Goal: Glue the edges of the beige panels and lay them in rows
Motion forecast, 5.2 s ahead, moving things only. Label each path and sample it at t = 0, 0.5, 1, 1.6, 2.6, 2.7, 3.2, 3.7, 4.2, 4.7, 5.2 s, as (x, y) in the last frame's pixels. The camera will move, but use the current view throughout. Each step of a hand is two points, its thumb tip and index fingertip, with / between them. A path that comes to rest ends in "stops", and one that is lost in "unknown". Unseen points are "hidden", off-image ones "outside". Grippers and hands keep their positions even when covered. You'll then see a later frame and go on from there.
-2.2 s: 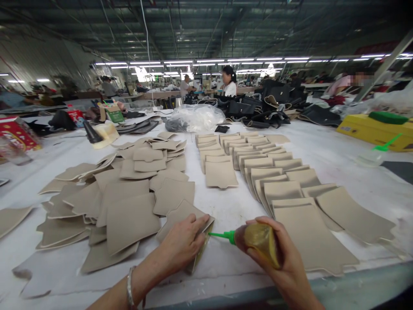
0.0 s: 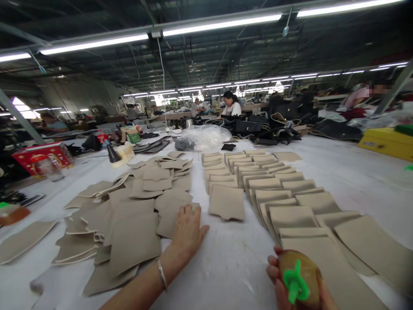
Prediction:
glue bottle with green nozzle: (294, 275) (292, 273) (290, 272) (255, 268) (246, 259) (247, 260) (247, 271) (248, 276) (243, 287) (242, 303) (246, 300)
beige panel: (173, 218) (177, 243) (179, 258) (175, 254) (174, 253) (174, 253) (175, 254) (174, 257) stops
left hand: (207, 225)/(202, 216) (184, 265)/(199, 251) (190, 289)/(197, 272) (193, 255)/(207, 252) (199, 258)/(209, 253) (199, 259)/(209, 252) (197, 260)/(210, 248) (197, 259)/(209, 246) stops

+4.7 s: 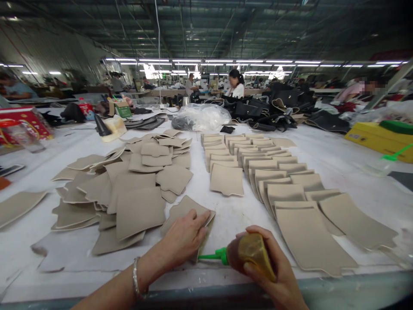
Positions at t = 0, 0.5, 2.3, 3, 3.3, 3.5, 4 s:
glue bottle with green nozzle: (248, 255) (252, 253) (260, 224) (256, 226) (257, 222) (255, 227) (252, 245)
right hand: (249, 256)/(251, 231) (247, 257)/(253, 232) (252, 226)/(259, 210) (249, 230)/(257, 211) (253, 224)/(261, 207) (251, 228)/(259, 211) (251, 244)/(255, 225)

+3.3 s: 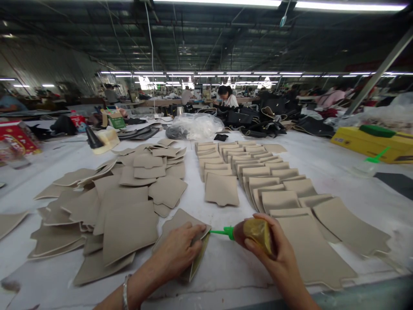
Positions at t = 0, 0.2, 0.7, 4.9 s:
glue bottle with green nozzle: (252, 235) (251, 241) (248, 261) hidden
right hand: (248, 238)/(255, 218) (246, 242)/(253, 222) (246, 261)/(250, 238) unknown

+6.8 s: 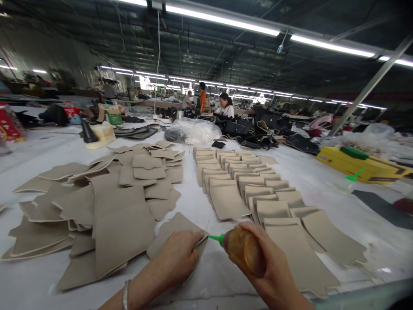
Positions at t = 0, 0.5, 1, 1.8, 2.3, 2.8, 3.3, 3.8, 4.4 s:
glue bottle with green nozzle: (243, 247) (246, 244) (247, 249) (243, 263) (243, 270) (244, 276) (244, 276) (242, 283) (241, 276)
left hand: (191, 252)/(204, 249) (192, 253)/(204, 250) (192, 253)/(205, 248) (194, 250)/(205, 240) stops
right hand: (236, 255)/(241, 228) (239, 248)/(246, 226) (241, 255)/(247, 231) (242, 260)/(245, 237) (240, 272)/(244, 248) (242, 279)/(245, 252) (240, 282)/(245, 252) (241, 285)/(244, 254) (239, 279)/(244, 251)

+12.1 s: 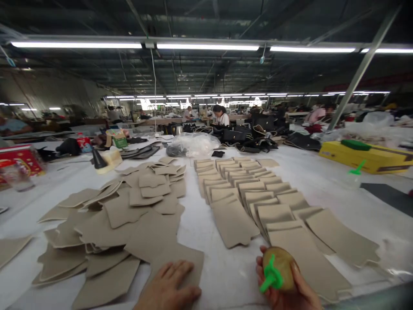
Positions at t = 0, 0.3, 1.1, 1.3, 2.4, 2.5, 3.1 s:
glue bottle with green nozzle: (279, 270) (264, 258) (254, 252) (253, 253) (232, 248) (228, 246) (223, 246)
beige panel: (176, 274) (170, 272) (170, 270) (170, 270) (167, 262) stops
left hand: outside/(200, 297) (188, 295)/(194, 270) (182, 296)/(190, 278) (182, 296)/(189, 278) (183, 258)/(196, 252) (183, 259)/(196, 254) (185, 260)/(192, 260)
right hand: (288, 258)/(268, 250) (271, 252)/(264, 240) (254, 251)/(253, 234) (252, 251)/(252, 235) (226, 252)/(233, 227) (219, 251)/(227, 227) (217, 251)/(223, 228)

